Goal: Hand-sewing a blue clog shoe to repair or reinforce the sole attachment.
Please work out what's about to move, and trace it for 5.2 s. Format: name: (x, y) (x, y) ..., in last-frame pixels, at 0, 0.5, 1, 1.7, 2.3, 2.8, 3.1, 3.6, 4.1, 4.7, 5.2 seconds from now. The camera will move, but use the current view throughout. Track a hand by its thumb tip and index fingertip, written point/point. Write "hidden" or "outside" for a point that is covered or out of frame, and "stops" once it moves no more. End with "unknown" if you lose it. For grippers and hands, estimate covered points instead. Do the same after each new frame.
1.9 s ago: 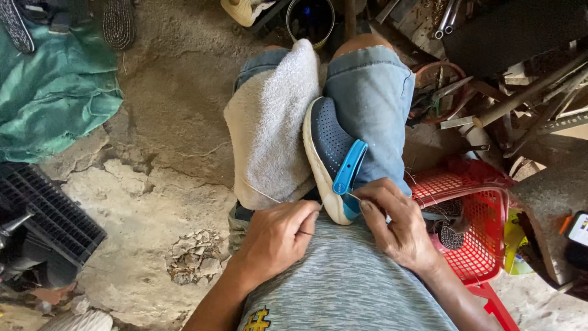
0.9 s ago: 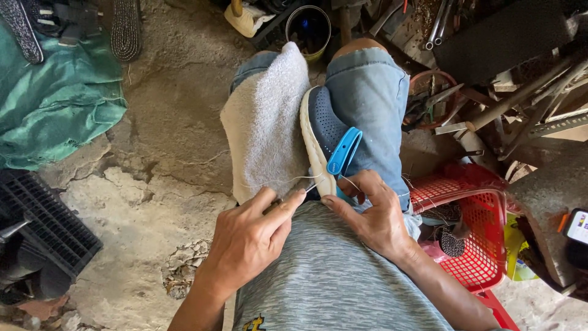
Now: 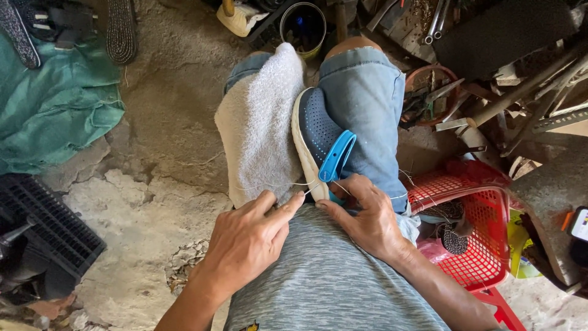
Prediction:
navy clog with bright blue strap: (322, 145) (322, 144) (322, 138) (308, 152) (310, 160) (312, 157) (312, 155) (314, 152) (314, 142) (308, 147) (304, 153)
sewing awl: (306, 193) (307, 189) (293, 186) (272, 183) (280, 196) (293, 192) (293, 188) (294, 190) (197, 206) (223, 195) (233, 196)
white sewing thread: (303, 184) (301, 184) (296, 181) (340, 170) (334, 201) (317, 184) (313, 184) (317, 187) (261, 188) (289, 177) (280, 180)
left hand: (286, 218)/(301, 192) (286, 216)/(301, 189) (300, 206)/(315, 192) (261, 191)/(273, 182) (269, 207)/(277, 192) (282, 195)/(279, 197) (278, 193)/(283, 189) (296, 197)/(287, 194) (230, 214)/(188, 222) (253, 197)/(248, 205) (272, 176)/(272, 164)
right hand: (322, 205)/(333, 195) (317, 201)/(329, 189) (318, 194)/(326, 188) (400, 169)/(404, 159) (363, 222)/(358, 212) (323, 191)/(316, 180) (313, 193)/(316, 190) (330, 195)/(319, 181) (336, 182)/(321, 171) (396, 170)/(392, 149) (298, 184)/(290, 171)

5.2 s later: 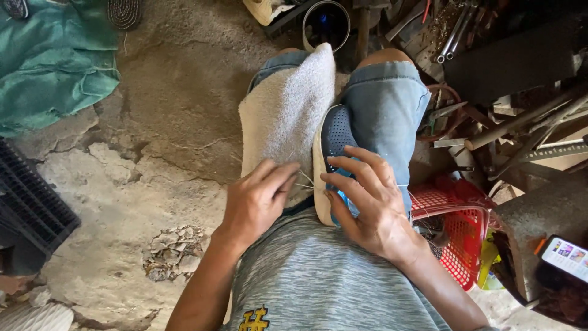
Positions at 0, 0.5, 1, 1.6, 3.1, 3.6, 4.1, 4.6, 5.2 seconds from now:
sewing awl: (262, 195) (275, 198) (281, 212) hidden (150, 170) (300, 219) (314, 215) (307, 227) (310, 215)
white sewing thread: (304, 183) (305, 195) (307, 202) (307, 206) (320, 199) (321, 204) (363, 190) (394, 192) (354, 188)
left hand: (295, 178)/(299, 166) (297, 199)/(294, 204) (307, 212)/(300, 220) (304, 225)/(282, 239) (164, 157)/(159, 147) (313, 217)/(317, 213) (327, 213)/(340, 201) (321, 216)/(330, 203) (318, 198)/(324, 193)
right hand: (330, 192)/(323, 177) (313, 200)/(308, 189) (315, 219)/(313, 178) (326, 217)/(326, 178) (418, 192)/(427, 176) (346, 198)/(345, 195) (377, 197)/(382, 192) (412, 226)/(410, 236) (347, 197)/(343, 194)

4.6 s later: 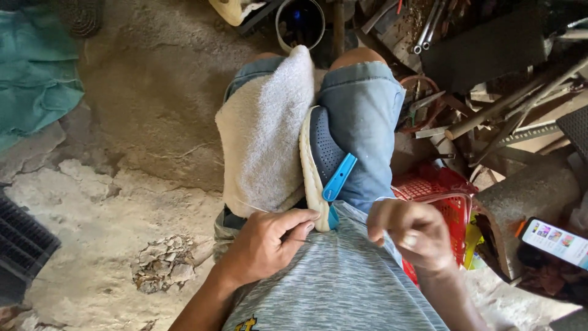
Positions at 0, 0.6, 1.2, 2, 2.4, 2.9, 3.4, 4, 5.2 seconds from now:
navy clog with bright blue strap: (324, 168) (324, 167) (326, 164) (326, 173) (323, 142) (315, 99) (315, 90) (316, 88) (304, 98)
sewing awl: (296, 240) (299, 230) (302, 236) (306, 258) (282, 229) (253, 194) (307, 150) (306, 143) (273, 137)
white sewing thread: (381, 200) (342, 196) (320, 219) (359, 219) (316, 192) (295, 156) (308, 144) (303, 138) (350, 146)
left hand: (310, 228)/(318, 213) (305, 213)/(311, 206) (312, 220)/(317, 218) (316, 246)/(327, 234) (306, 220)/(324, 209) (262, 190)/(267, 166) (282, 175)/(303, 153) (279, 167)/(306, 145) (258, 142)/(270, 139)
right hand: (401, 236)/(400, 245) (335, 205)/(331, 201) (338, 201)/(345, 199) (359, 236)/(357, 211) (324, 208)/(335, 184) (323, 170)/(333, 148) (317, 164)/(330, 144) (315, 156)/(328, 139) (398, 156)/(391, 153)

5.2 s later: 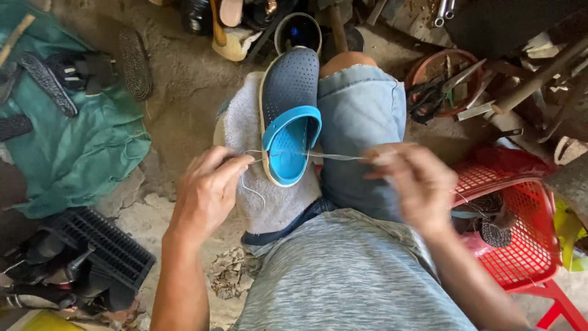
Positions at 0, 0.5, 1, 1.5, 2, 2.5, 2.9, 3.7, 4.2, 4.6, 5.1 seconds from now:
navy clog with bright blue strap: (289, 117) (290, 130) (284, 134) (289, 132) (290, 132) (291, 130) (297, 130) (297, 134) (289, 135) (291, 131) (292, 126)
sewing awl: (256, 161) (257, 167) (259, 171) hidden hidden hidden hidden hidden (268, 180) (277, 182) (280, 177)
white sewing thread: (326, 156) (299, 154) (297, 169) (304, 166) (318, 173) (298, 155) (301, 157) (276, 160) (286, 160) (276, 162) (276, 162)
left hand: (244, 168)/(254, 163) (243, 176)/(256, 170) (254, 177)/(261, 167) (260, 172)/(272, 171) (263, 173)/(273, 174) (269, 170)/(274, 173) (275, 173)/(275, 178) (190, 218)/(164, 213) (263, 200)/(269, 180) (255, 202)/(274, 183) (253, 200)/(275, 180)
right hand: (379, 157)/(371, 156) (327, 167)/(322, 159) (317, 185)/(314, 181) (307, 178)/(302, 166) (359, 184)/(351, 190) (300, 166)/(296, 156) (307, 175)/(297, 157) (307, 174)/(303, 166) (349, 169)/(343, 160) (309, 189)/(309, 175) (293, 186)/(301, 177)

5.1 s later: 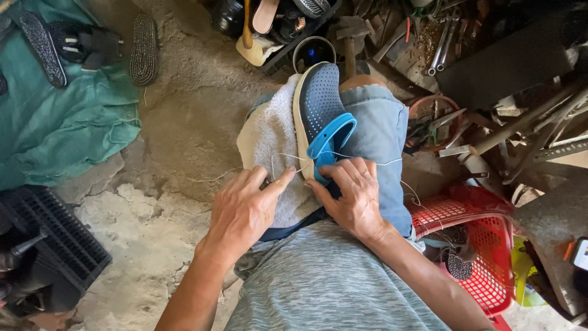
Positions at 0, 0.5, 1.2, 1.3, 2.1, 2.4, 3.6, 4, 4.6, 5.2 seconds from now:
navy clog with bright blue strap: (322, 123) (323, 120) (310, 133) (309, 134) (317, 145) (319, 143) (321, 141) (322, 144) stops
sewing awl: (299, 171) (291, 171) (280, 171) (280, 172) (292, 175) (294, 174) (297, 179) (295, 181) (285, 193) (275, 205)
white sewing thread: (294, 156) (294, 156) (317, 168) (317, 175) (334, 182) (320, 170) (302, 168) (306, 174) (294, 168) (338, 178)
left hand: (268, 190)/(293, 174) (290, 186)/(309, 164) (269, 177)/(280, 173) (267, 176)/(276, 175) (277, 175)/(284, 183) (279, 173)/(287, 180) (293, 182)/(288, 188) (297, 186)/(279, 189) (310, 209)/(271, 179) (297, 208)/(282, 191)
right hand: (311, 181)/(320, 174) (313, 176)/(322, 171) (337, 182)/(340, 170) (341, 192)/(340, 185) (369, 191)/(362, 192) (327, 180)/(320, 167) (321, 184)/(319, 174) (322, 182)/(318, 170) (330, 181)/(324, 181) (388, 183)/(388, 169)

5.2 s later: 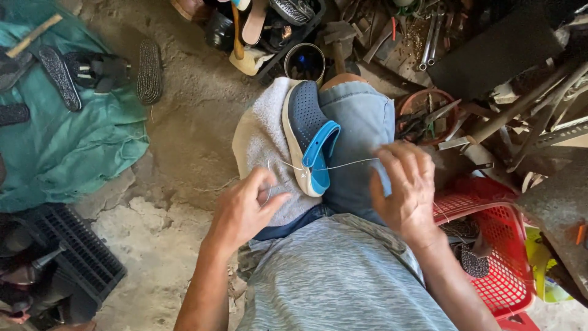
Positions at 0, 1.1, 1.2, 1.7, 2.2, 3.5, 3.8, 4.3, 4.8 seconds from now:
sewing awl: (266, 198) (294, 179) (272, 193) (289, 186) (288, 183) (297, 197) (278, 211) (267, 224) (261, 213)
white sewing thread: (326, 168) (292, 166) (291, 164) (283, 161) (293, 166) (290, 166) (289, 169) (282, 192) (282, 185)
left hand: (288, 199)/(273, 184) (306, 179)/(300, 179) (299, 183)/(295, 183) (311, 184)/(303, 183) (304, 176)/(301, 176) (298, 185)/(307, 181) (296, 208)/(298, 209) (285, 210)/(268, 226) (286, 203)/(270, 217)
right hand: (374, 168)/(371, 154) (303, 194)/(312, 174) (302, 193)/(311, 173) (305, 194)/(312, 179) (302, 193)/(311, 180) (312, 189)/(308, 185) (301, 191)/(312, 171) (291, 181)/(311, 181) (291, 185)/(303, 168)

